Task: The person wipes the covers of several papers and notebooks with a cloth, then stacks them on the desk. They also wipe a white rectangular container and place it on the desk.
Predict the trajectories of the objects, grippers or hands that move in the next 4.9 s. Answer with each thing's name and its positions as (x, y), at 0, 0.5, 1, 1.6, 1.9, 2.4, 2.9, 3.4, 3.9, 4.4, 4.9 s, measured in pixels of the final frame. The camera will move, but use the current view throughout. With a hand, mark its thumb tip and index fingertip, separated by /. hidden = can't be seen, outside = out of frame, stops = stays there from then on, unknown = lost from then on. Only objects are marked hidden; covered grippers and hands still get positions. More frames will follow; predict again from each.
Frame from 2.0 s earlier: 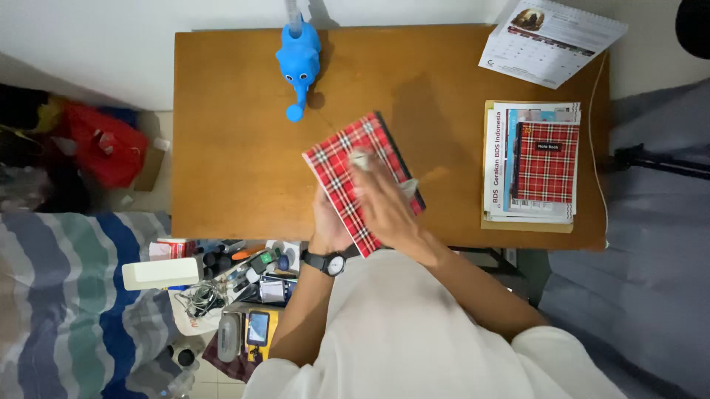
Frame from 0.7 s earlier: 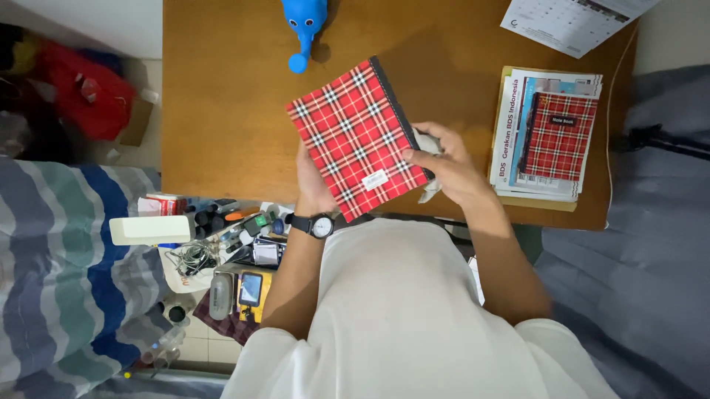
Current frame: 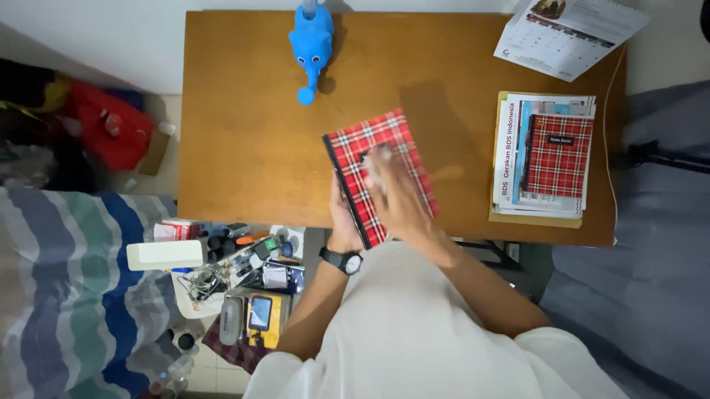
red plaid notebook: (379, 177) (383, 184) (386, 172) (398, 173) (408, 194) (383, 172) (401, 136) (362, 149) (360, 165) (334, 159) (362, 160)
small grey cloth: (375, 165) (397, 120) (389, 137) (363, 145) (379, 104) (429, 163) (457, 175) (355, 163) (338, 150) (388, 197) (334, 144)
left hand: (334, 167)/(370, 165) (339, 164)/(374, 170) (342, 154)/(377, 151) (354, 154)/(381, 152) (362, 159)/(388, 162) (340, 157)/(374, 160) (329, 139)/(365, 135) (335, 153)/(349, 145) (330, 158)/(364, 158) (324, 154)/(347, 154) (340, 159)/(355, 159)
right hand: (372, 183)/(372, 151) (380, 142)/(386, 111) (387, 161)/(374, 143) (358, 184)/(343, 156) (359, 133)/(362, 120) (425, 123)/(421, 119) (430, 133)/(429, 124) (340, 196)/(331, 164) (322, 184)/(318, 151) (380, 157)/(386, 165) (312, 180)/(311, 141)

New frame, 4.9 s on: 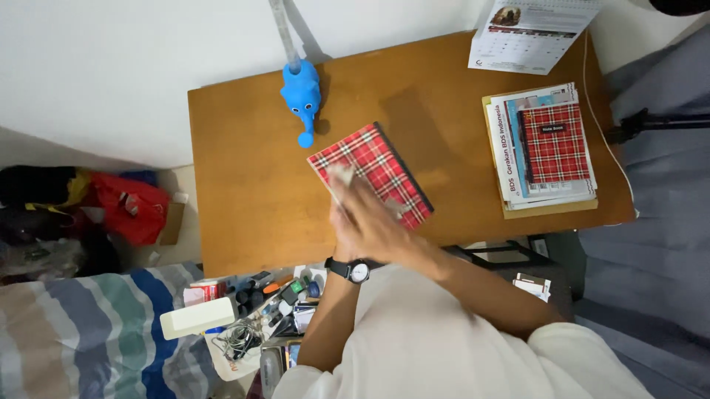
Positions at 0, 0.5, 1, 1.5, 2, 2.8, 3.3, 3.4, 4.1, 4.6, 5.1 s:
red plaid notebook: (371, 186) (345, 170) (379, 179) (385, 197) (362, 182) (534, 147) (551, 135) stops
small grey cloth: (342, 177) (365, 184) (437, 180) (406, 134) (415, 174) (400, 195) stops
left hand: (350, 189)/(365, 187) (346, 185)/(348, 170) (362, 196)/(357, 182) (370, 205)/(364, 190) (355, 190)/(351, 185) (502, 172)/(494, 149) (521, 162)/(518, 141) (523, 166)/(524, 142) (560, 254)/(557, 260) outside (500, 342)/(498, 338)
right hand: (330, 212)/(323, 177) (363, 219)/(346, 185) (419, 187)/(418, 164) (392, 158)/(394, 132) (409, 185)/(404, 173) (564, 171)/(569, 164) (587, 154)/(587, 148) (582, 155)/(588, 150) (539, 259)/(537, 254) (498, 356)/(496, 349) (531, 363)/(529, 359)

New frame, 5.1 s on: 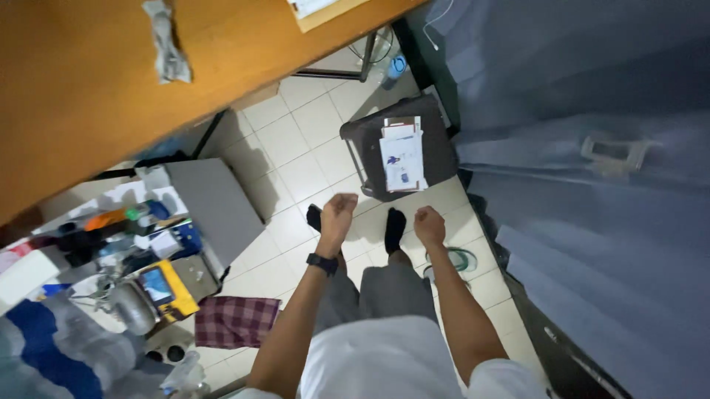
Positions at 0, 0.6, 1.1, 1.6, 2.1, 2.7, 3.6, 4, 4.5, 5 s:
small grey cloth: (166, 42) (166, 42) (166, 42) (166, 42) (166, 42) (166, 42) (54, 43) outside outside outside
white envelope with blue print: (402, 163) (399, 162) (396, 164) (396, 165) (293, 205) (127, 178) (76, 48) outside outside outside
left hand: (355, 200)/(357, 196) (392, 184)/(382, 176) (390, 185)/(381, 176) (384, 185)/(371, 178) (280, 208)/(287, 203) (149, 172)/(154, 173) (103, 78)/(108, 68) (33, 44)/(40, 29) outside/(7, 30) outside
right hand: (419, 214)/(418, 212) (408, 184)/(418, 172) (402, 187)/(412, 181) (408, 188)/(412, 185) (335, 221)/(343, 207) (229, 165)/(235, 161) (80, 45)/(53, 34) outside outside outside

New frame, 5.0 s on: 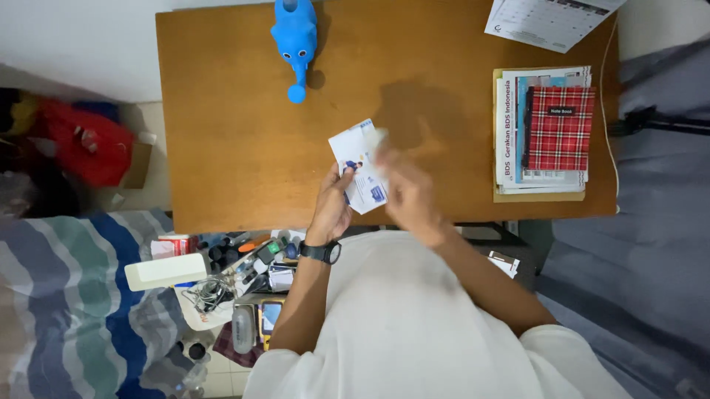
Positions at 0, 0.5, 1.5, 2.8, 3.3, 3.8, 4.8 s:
small grey cloth: (377, 144) (421, 132) (403, 135) (435, 155) (352, 136) (382, 151) (416, 150)
white envelope with blue print: (361, 166) (382, 154) (382, 172) (360, 130) (351, 151) (352, 163) (504, 148)
left hand: (352, 169)/(355, 157) (364, 158)/(367, 147) (378, 157)/(404, 140) (360, 140)/(360, 139) (349, 161)/(346, 144) (345, 164)/(341, 150) (496, 141)/(500, 133)
right hand: (394, 173)/(374, 160) (423, 153)/(419, 140) (413, 163)/(397, 157) (423, 157)/(426, 149) (376, 170)/(352, 145) (389, 166)/(380, 148) (511, 152)/(508, 145)

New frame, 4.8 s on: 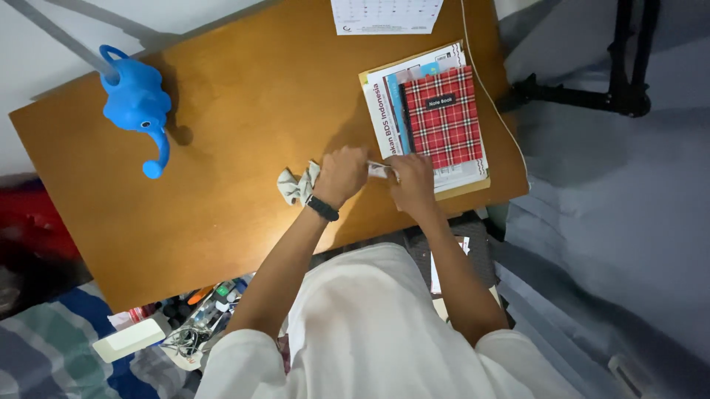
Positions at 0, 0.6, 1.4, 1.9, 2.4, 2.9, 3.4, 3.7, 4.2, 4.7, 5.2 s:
white envelope with blue print: (377, 170) (380, 145) (379, 143) (379, 140) (384, 136) (384, 139) stops
left hand: (364, 167)/(369, 156) (366, 164)/(352, 146) (366, 166)/(357, 147) (365, 163)/(357, 144) (370, 159)/(362, 140) (373, 159)/(364, 141) (374, 153)/(365, 144) (376, 162)/(366, 153) (359, 242)/(359, 235) (350, 328)/(357, 317) (404, 302)/(401, 294)
right hand: (388, 170)/(382, 164) (394, 159)/(401, 149) (414, 157)/(416, 136) (412, 155)/(409, 138) (415, 152)/(411, 134) (417, 153)/(414, 125) (412, 155)/(416, 137) (410, 160)/(416, 144) (403, 245)/(403, 238) (414, 334)/(412, 326) (452, 310)/(450, 302)

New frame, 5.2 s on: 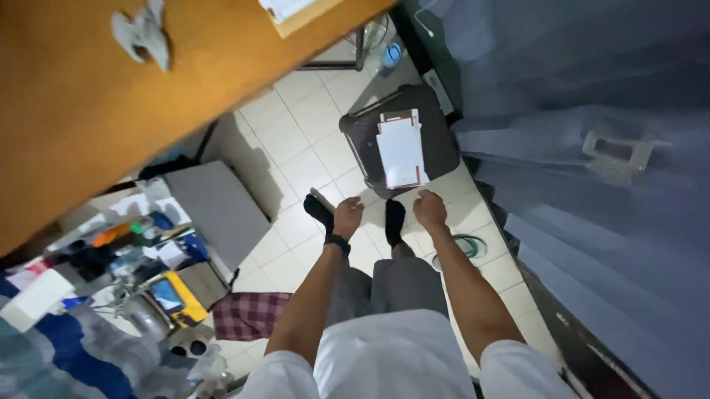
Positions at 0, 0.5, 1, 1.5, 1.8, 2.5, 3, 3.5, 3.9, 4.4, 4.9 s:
small grey cloth: (142, 35) (142, 35) (142, 35) (142, 35) (142, 35) (142, 35) (137, 29) (31, 91) outside outside outside
plain white folded paper: (399, 154) (399, 154) (401, 149) (405, 156) (390, 176) (135, 210) (26, 150) (28, 77) outside outside outside
left hand: (360, 204)/(358, 199) (399, 175)/(382, 166) (396, 160)/(391, 165) (398, 165)/(392, 167) (381, 187)/(374, 190) (137, 196)/(162, 186) (30, 142)/(72, 140) (34, 85)/(68, 84) outside outside outside
right hand: (418, 201)/(417, 195) (409, 179)/(423, 166) (410, 170)/(423, 159) (422, 171)/(430, 163) (413, 182)/(418, 174) (220, 175)/(223, 165) (126, 59)/(114, 31) (27, 71)/outside outside outside outside

